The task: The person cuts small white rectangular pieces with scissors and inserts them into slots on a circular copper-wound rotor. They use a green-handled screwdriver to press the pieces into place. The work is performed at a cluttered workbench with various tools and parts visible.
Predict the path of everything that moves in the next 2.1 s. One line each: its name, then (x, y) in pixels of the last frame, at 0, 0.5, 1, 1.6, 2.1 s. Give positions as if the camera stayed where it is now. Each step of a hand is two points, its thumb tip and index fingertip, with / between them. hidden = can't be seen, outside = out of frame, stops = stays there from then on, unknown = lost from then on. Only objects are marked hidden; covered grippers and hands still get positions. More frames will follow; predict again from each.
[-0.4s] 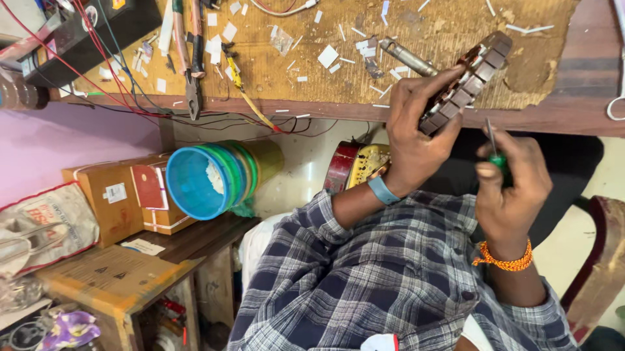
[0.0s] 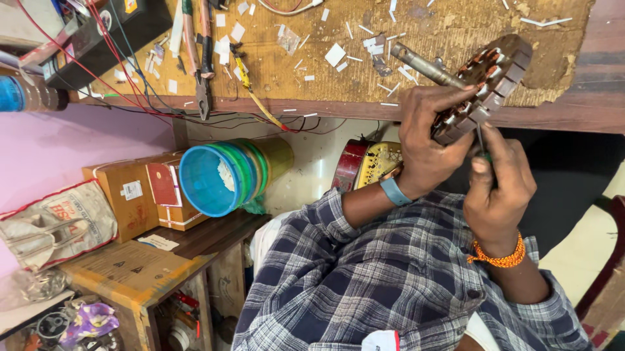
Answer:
copper-wound rotor with shaft: (482, 86) (488, 88) (503, 96) (512, 100) (522, 98)
green-handled screwdriver: (483, 152) (483, 154) (505, 151) (513, 147) (522, 153)
left hand: (471, 122)/(466, 92) (473, 126)/(474, 96) (483, 128)/(478, 112) (490, 124)/(501, 101) (494, 128)/(513, 102)
right hand: (479, 153)/(486, 130) (479, 155)/(489, 130) (502, 156)/(507, 130) (525, 151)/(510, 127) (533, 149)/(504, 141)

